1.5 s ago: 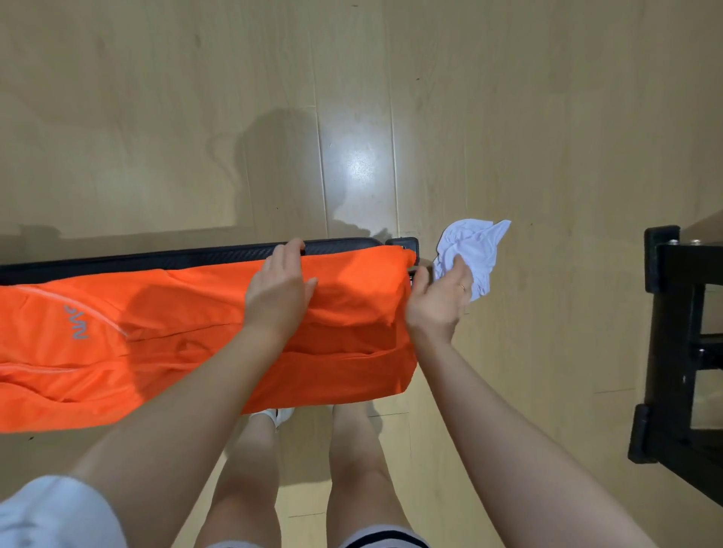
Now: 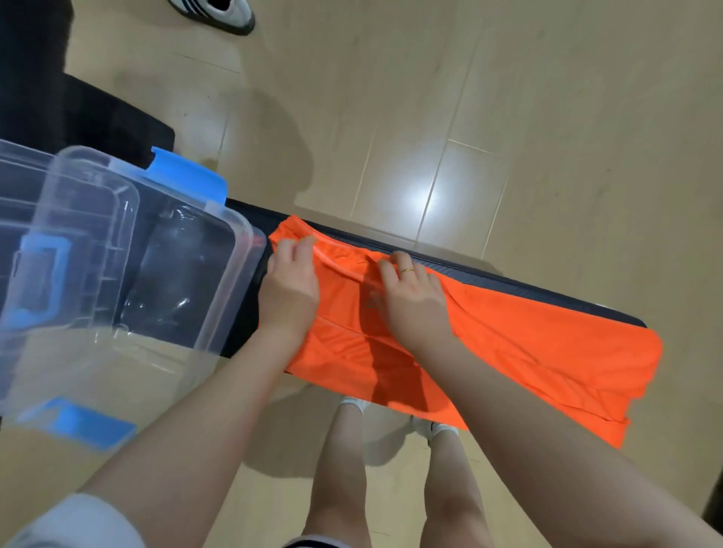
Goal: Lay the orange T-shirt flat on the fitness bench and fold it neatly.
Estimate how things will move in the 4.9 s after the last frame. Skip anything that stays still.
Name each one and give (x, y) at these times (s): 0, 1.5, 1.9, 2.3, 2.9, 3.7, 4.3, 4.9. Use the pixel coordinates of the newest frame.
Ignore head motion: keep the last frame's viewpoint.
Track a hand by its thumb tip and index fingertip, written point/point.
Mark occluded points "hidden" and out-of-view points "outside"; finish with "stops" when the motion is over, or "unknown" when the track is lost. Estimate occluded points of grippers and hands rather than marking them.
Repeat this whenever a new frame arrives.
orange T-shirt: (458, 345) (423, 386) (412, 365) (413, 374) (389, 410) (417, 355) (419, 355) (414, 362)
left hand: (304, 262)/(308, 235) (287, 345)/(262, 331) (262, 348)/(255, 347) (271, 324)/(269, 330) (193, 347)/(196, 351) (395, 384)/(387, 375) (379, 368)/(387, 374) (314, 352)/(317, 360)
right hand: (379, 304)/(390, 279) (292, 283)/(287, 260) (301, 255)/(303, 242) (295, 282)/(303, 273) (273, 259)/(242, 255) (450, 309)/(424, 303) (423, 292)/(435, 298) (346, 254)/(356, 239)

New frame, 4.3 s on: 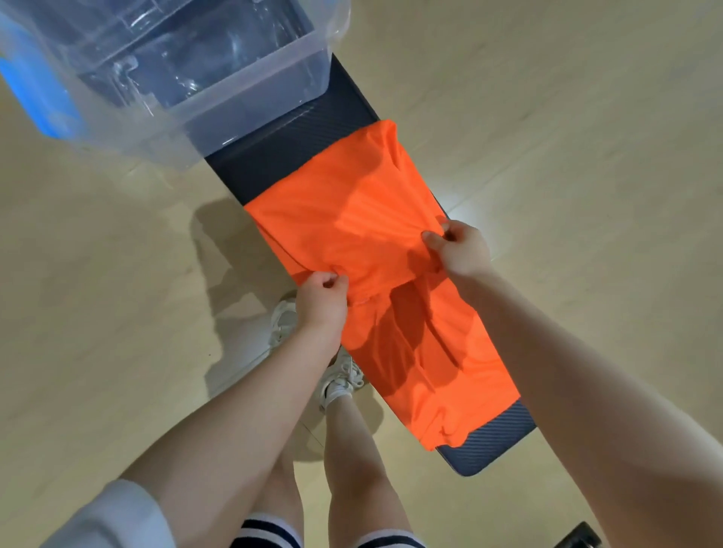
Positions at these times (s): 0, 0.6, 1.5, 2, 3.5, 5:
orange T-shirt: (384, 282) (374, 288) (397, 278) (397, 281) (388, 251) (372, 242)
left hand: (342, 270)/(346, 280) (295, 218)/(289, 232) (376, 336)/(368, 254) (391, 383)/(362, 369) (337, 251)/(324, 244) (368, 269)/(329, 209)
right hand: (424, 234)/(434, 241) (386, 154)/(398, 154) (416, 246)/(446, 214) (517, 362)/(522, 340) (453, 200)/(433, 186) (366, 233)/(365, 195)

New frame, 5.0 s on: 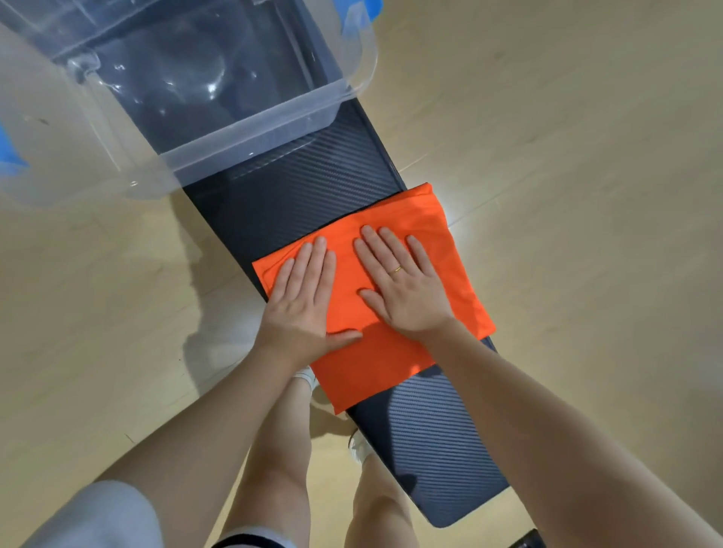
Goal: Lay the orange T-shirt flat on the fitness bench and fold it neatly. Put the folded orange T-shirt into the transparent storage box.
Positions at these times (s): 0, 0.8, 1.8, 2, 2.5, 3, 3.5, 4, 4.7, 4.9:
orange T-shirt: (367, 296) (368, 288) (406, 368) (395, 351) (387, 337) (387, 330) (382, 329) (391, 345) (160, 44) (200, 78)
left hand: (360, 327)/(322, 252) (336, 386)/(333, 392) (347, 440)/(337, 404) (324, 361)/(325, 356) (362, 363)/(359, 320) (364, 355)/(331, 304) (311, 349)/(297, 347) (250, 427)/(260, 428) outside (66, 79)/(77, 89)
right hand: (361, 285)/(364, 240) (477, 325)/(477, 316) (499, 383)/(499, 366) (481, 322)/(486, 334) (397, 337)/(408, 296) (432, 320)/(454, 280) (456, 329)/(474, 317) (530, 339)/(507, 321) outside/(263, 0) (291, 19)/(299, 36)

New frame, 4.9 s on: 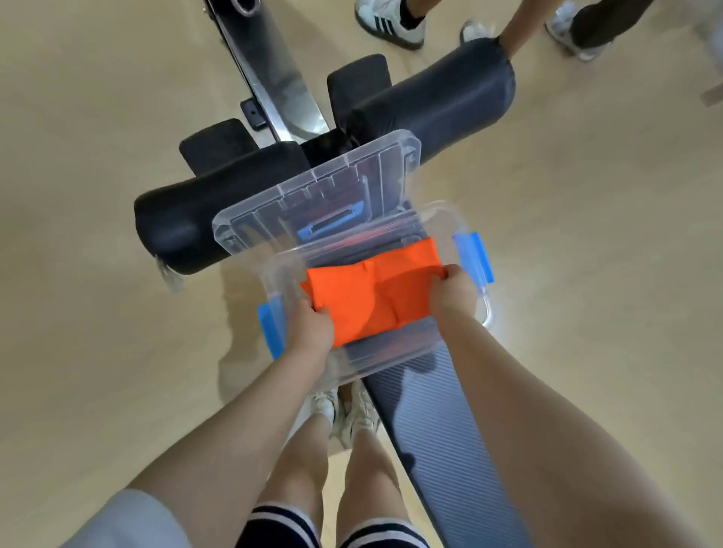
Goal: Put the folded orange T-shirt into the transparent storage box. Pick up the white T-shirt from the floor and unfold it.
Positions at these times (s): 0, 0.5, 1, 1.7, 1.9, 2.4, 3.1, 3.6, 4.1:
orange T-shirt: (375, 290) (370, 293) (381, 277) stops
left hand: (322, 304)/(318, 302) (339, 315)/(329, 311) (451, 380)/(456, 369) outside outside outside outside outside outside
right hand: (438, 275)/(436, 274) (411, 298)/(411, 290) (583, 474)/(560, 460) outside outside outside outside outside unknown

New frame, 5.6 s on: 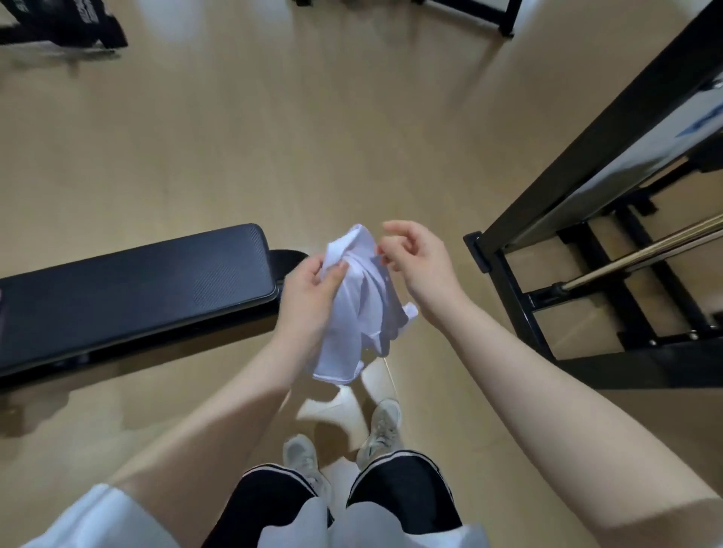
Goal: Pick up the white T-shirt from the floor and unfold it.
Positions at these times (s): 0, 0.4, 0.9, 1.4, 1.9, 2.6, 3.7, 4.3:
white T-shirt: (359, 305) (319, 290) (310, 293) (335, 303) (292, 294) (279, 346) (340, 323) (371, 314)
left hand: (348, 258)/(349, 269) (312, 219)/(319, 222) (260, 243)/(252, 227) (310, 270)/(311, 282) (269, 236)/(268, 239) (263, 290)/(265, 286) (361, 233)/(366, 251) (390, 259)/(380, 225)
right hand: (384, 246)/(380, 235) (349, 302)/(350, 306) (359, 252)/(348, 258) (356, 244)/(344, 256) (303, 294)/(303, 302) (302, 268)/(305, 285) (354, 257)/(351, 259) (379, 247)/(370, 247)

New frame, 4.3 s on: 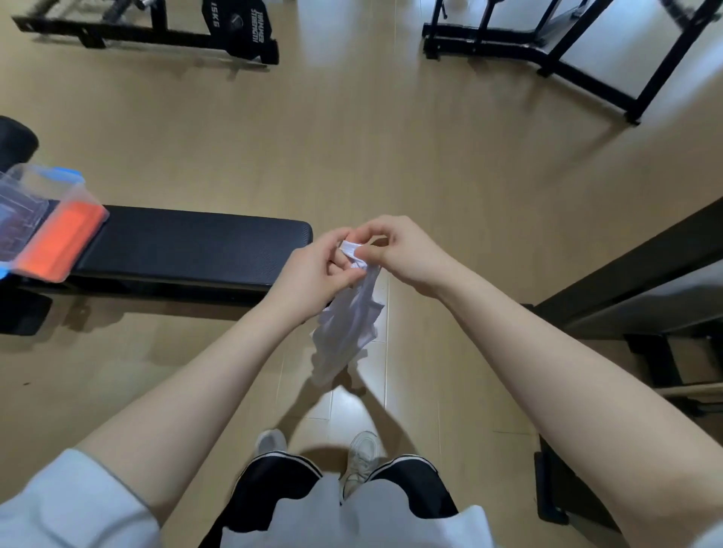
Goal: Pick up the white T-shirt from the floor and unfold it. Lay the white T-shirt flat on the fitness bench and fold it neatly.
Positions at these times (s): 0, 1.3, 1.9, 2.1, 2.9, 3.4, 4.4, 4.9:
white T-shirt: (345, 316) (309, 261) (337, 217) (299, 207) (212, 242) (197, 247) (231, 255) (230, 260)
left hand: (365, 266)/(366, 234) (254, 182)/(263, 186) (261, 189)/(262, 188) (210, 197)/(211, 193) (94, 263)/(94, 262) (101, 278)/(87, 296) (264, 296)/(271, 293) (255, 329)/(244, 336)
right hand: (360, 253)/(348, 248) (394, 272)/(385, 268) (354, 155)/(356, 158) (302, 157)/(290, 153) (145, 191)/(144, 196) (140, 202)/(143, 196) (289, 268)/(285, 271) (308, 289)/(311, 288)

